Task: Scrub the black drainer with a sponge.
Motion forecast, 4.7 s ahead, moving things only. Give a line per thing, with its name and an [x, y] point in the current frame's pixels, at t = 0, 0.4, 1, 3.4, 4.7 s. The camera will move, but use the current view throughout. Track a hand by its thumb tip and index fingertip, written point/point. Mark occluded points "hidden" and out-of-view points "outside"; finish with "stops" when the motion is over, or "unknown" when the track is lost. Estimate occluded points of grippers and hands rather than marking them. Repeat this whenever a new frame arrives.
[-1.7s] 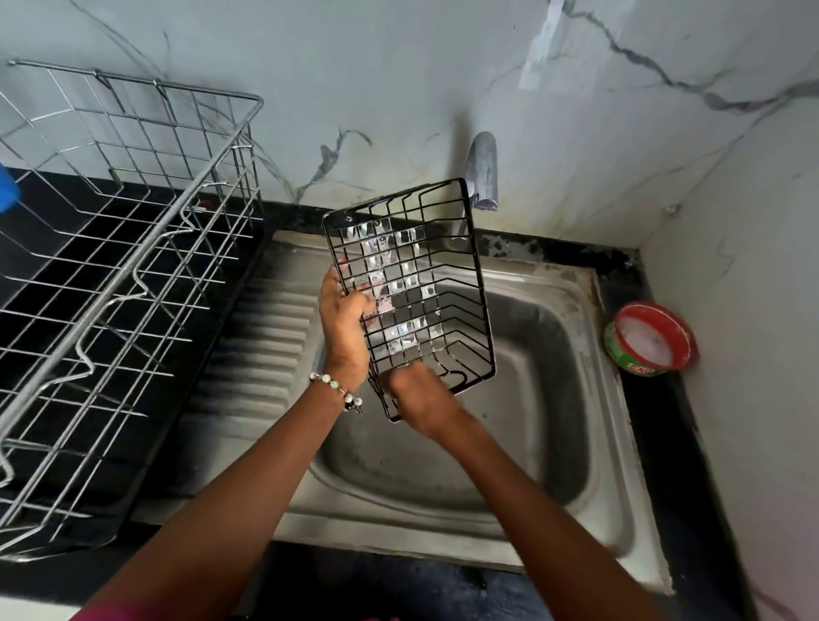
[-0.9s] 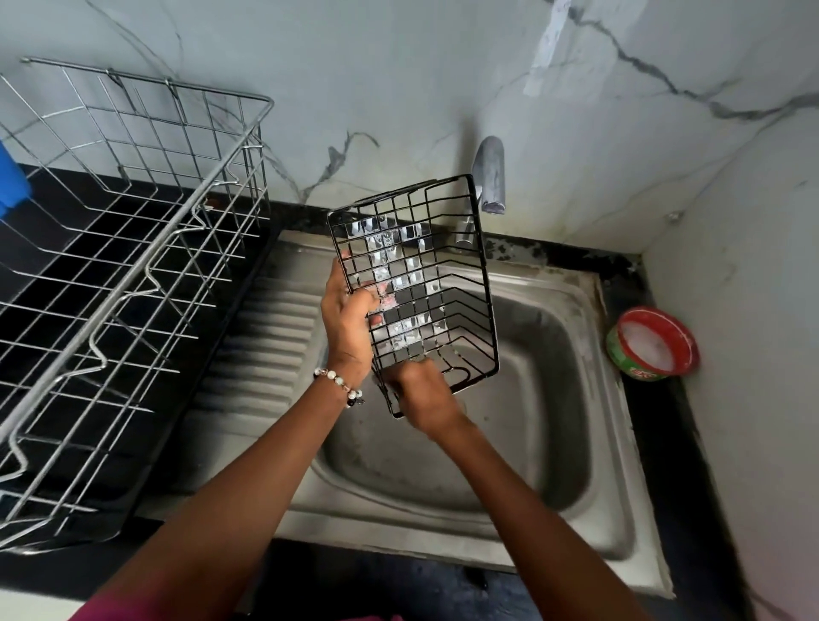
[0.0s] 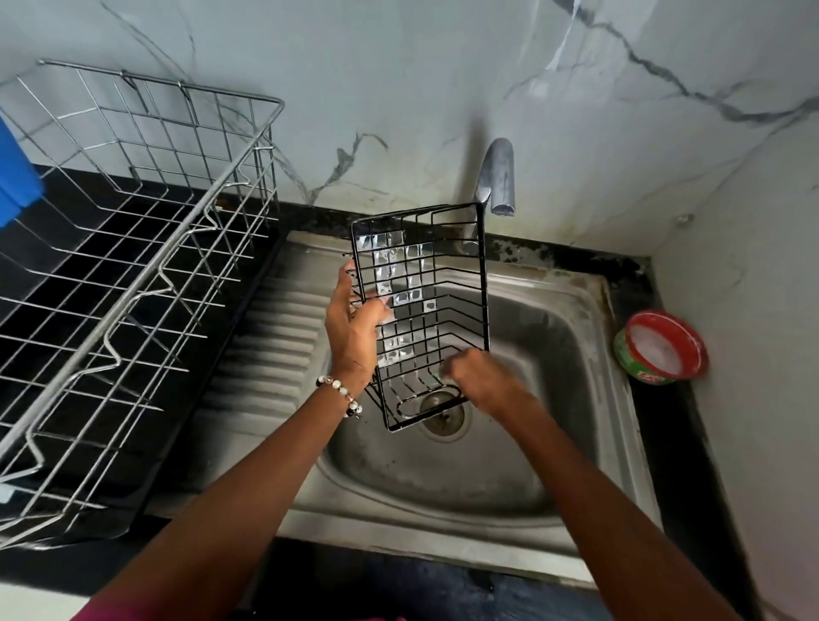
black wire drainer basket: [420, 311] [418, 319] [412, 323] [465, 333] [462, 338]
small green sponge: hidden [432, 387] [446, 405] [495, 366] [397, 392]
left hand: [383, 303]/[364, 268] [386, 294]/[352, 264] [397, 263]/[371, 272] [402, 326]/[381, 268] [407, 321]/[384, 283]
right hand: [451, 371]/[449, 375] [440, 382]/[425, 378] [466, 419]/[428, 402] [516, 372]/[504, 365] [410, 388]/[394, 383]

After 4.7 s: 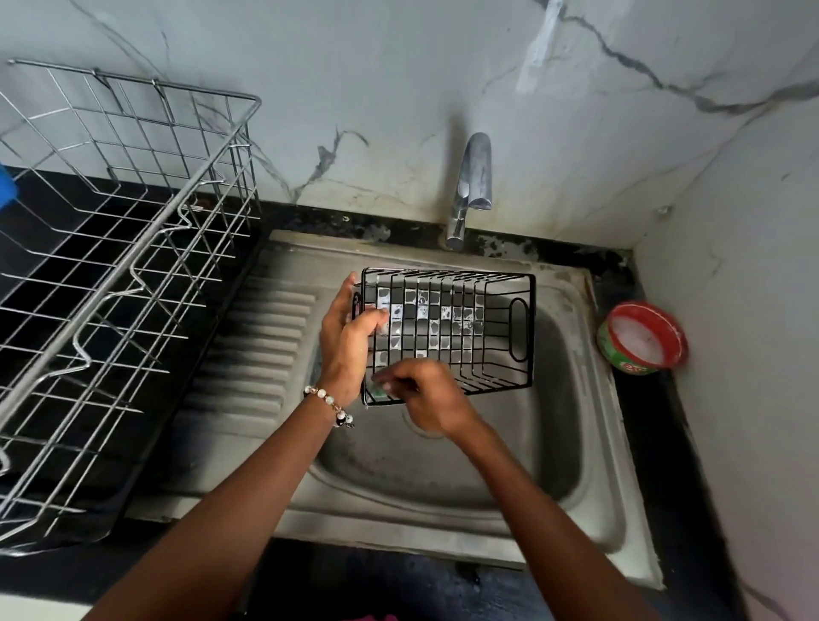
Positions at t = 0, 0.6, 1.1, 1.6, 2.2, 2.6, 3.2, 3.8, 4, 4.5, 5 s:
black wire drainer basket: [444, 333] [439, 325] [432, 333] [425, 334] [437, 350] [443, 363] [432, 333] [424, 337] [418, 331] [411, 338] [405, 328]
small green sponge: [380, 388] hidden hidden [447, 378] [434, 341] [472, 282] [483, 278] [435, 277] [442, 273] [434, 313] hidden
left hand: [388, 317]/[366, 280] [390, 287]/[374, 258] [388, 291]/[374, 258] [378, 295]/[370, 281] [389, 260]/[384, 298] [414, 286]/[415, 291] [398, 279]/[405, 290] [395, 282]/[413, 288] [389, 275]/[405, 278] [364, 283]/[376, 275] [353, 281]/[363, 267]
right hand: [394, 384]/[377, 379] [500, 341]/[493, 324] [503, 348]/[494, 339] [460, 361]/[454, 361] [429, 351]/[417, 340] [474, 291]/[466, 272] [492, 293]/[487, 265] [463, 298]/[434, 279] [462, 303]/[440, 283] [468, 342]/[435, 316] [456, 318]/[444, 290]

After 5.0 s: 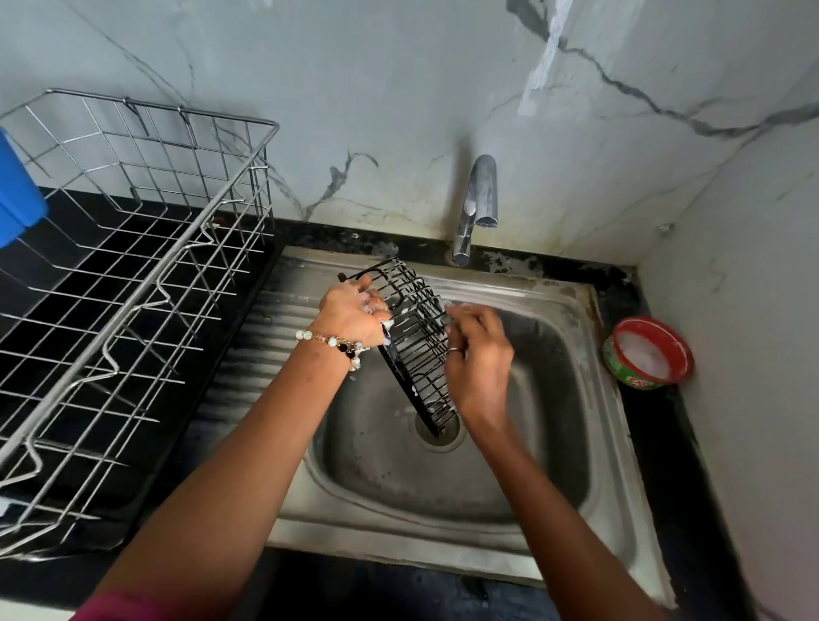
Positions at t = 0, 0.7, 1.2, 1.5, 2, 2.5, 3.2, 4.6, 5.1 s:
black wire drainer basket: [413, 341] [408, 317] [402, 312] [411, 323] [428, 351] [453, 344] [433, 374] [410, 341] [412, 328]
small green sponge: hidden hidden [449, 317] [459, 333] [473, 339] [496, 329] [434, 286] [439, 346] [441, 350]
left hand: [363, 294]/[373, 281] [366, 295]/[366, 283] [357, 289]/[357, 275] [347, 284]/[348, 270] [346, 277]/[341, 274] [381, 283]/[412, 311] [401, 331]/[419, 337] [379, 318]/[392, 308] [369, 326]/[383, 309]
right hand: [463, 330]/[452, 304] [437, 319]/[431, 307] [437, 304]/[435, 294] [462, 344]/[455, 311] [467, 339]/[458, 326] [492, 323]/[477, 308] [449, 319]/[426, 281] [427, 385]/[394, 378] [419, 388]/[403, 369]

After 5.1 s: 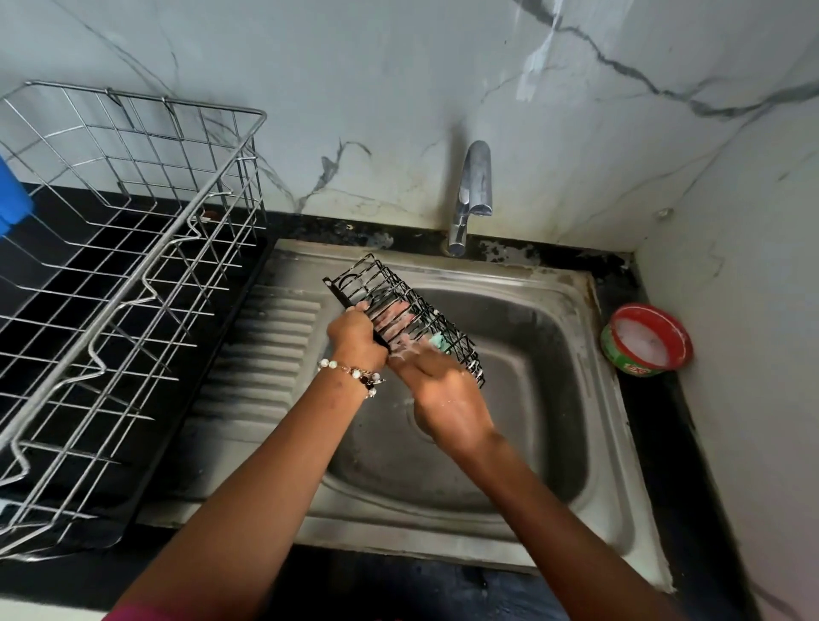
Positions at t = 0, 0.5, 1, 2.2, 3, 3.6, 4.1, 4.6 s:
black wire drainer basket: [407, 320] [406, 345] [427, 363] [415, 354] [421, 357] [409, 322] [419, 330] [421, 321]
small green sponge: [436, 342] [450, 322] [461, 327] [424, 299] [429, 294] [432, 289] [442, 308] [450, 323]
left hand: [364, 319]/[378, 301] [353, 333]/[370, 315] [383, 339]/[372, 346] [367, 288]/[383, 287] [380, 286]/[397, 287] [344, 293]/[375, 284] [373, 301]/[370, 307] [356, 307]/[352, 313]
right hand: [415, 380]/[398, 362] [466, 355]/[434, 335] [462, 326]/[453, 301] [442, 324]/[411, 305] [451, 327]/[428, 313] [448, 338]/[421, 298] [440, 339]/[427, 291] [461, 344]/[453, 302]

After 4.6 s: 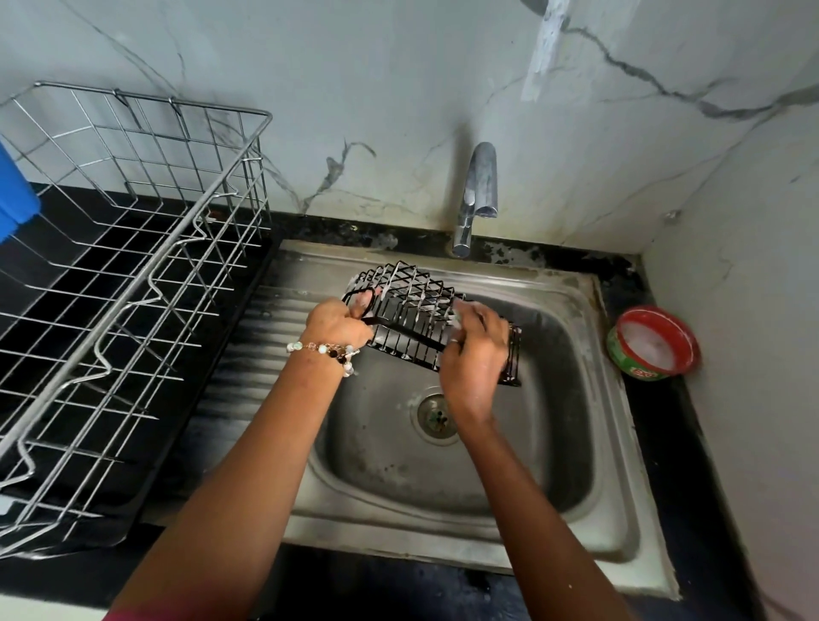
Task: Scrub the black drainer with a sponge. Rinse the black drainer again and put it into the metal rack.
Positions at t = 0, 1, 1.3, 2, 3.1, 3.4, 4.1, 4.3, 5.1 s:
black wire drainer basket: [425, 323] [416, 359] [422, 348] [436, 350] [405, 349] [403, 346] [422, 353] [429, 352] [430, 340]
small green sponge: [454, 325] [437, 326] [451, 333] [529, 331] [648, 343] stops
left hand: [361, 309]/[356, 314] [362, 305]/[375, 306] [355, 300]/[371, 298] [378, 303]/[396, 296] [359, 291]/[378, 287] [355, 289]/[372, 285] [381, 294]/[400, 291] [397, 287]/[418, 290] [417, 263]/[437, 286]
right hand: [465, 346]/[458, 304] [451, 343]/[435, 307] [473, 354]/[452, 316] [536, 325]/[537, 302] [466, 247]/[462, 229] [453, 273]/[448, 221] [468, 260]/[460, 260] [470, 260]/[456, 255] [465, 251]/[449, 248]

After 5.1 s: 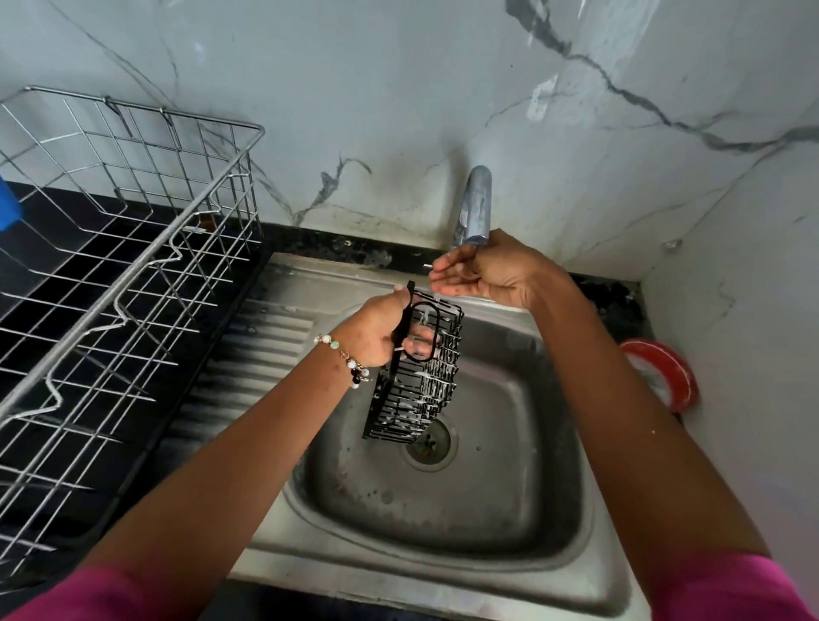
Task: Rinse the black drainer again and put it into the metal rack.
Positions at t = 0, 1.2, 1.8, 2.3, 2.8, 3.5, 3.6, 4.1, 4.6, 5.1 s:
black wire drainer basket: [417, 368] [470, 361] [458, 363] [439, 353] [426, 342] [445, 358] [441, 357] [421, 357] [414, 354] [419, 348]
left hand: [407, 287]/[427, 311] [468, 283]/[484, 317] [433, 288]/[470, 312] [401, 289]/[439, 303] [393, 283]/[436, 293] [419, 295]/[442, 297] [422, 295]/[442, 295] [401, 293]/[415, 290] [387, 288]/[402, 284] [390, 280]/[404, 275]
right hand: [456, 278]/[440, 274] [488, 280]/[458, 274] [483, 279]/[453, 276] [484, 280]/[458, 280] [483, 282]/[463, 287] [478, 272]/[458, 277] [476, 267]/[452, 271] stops

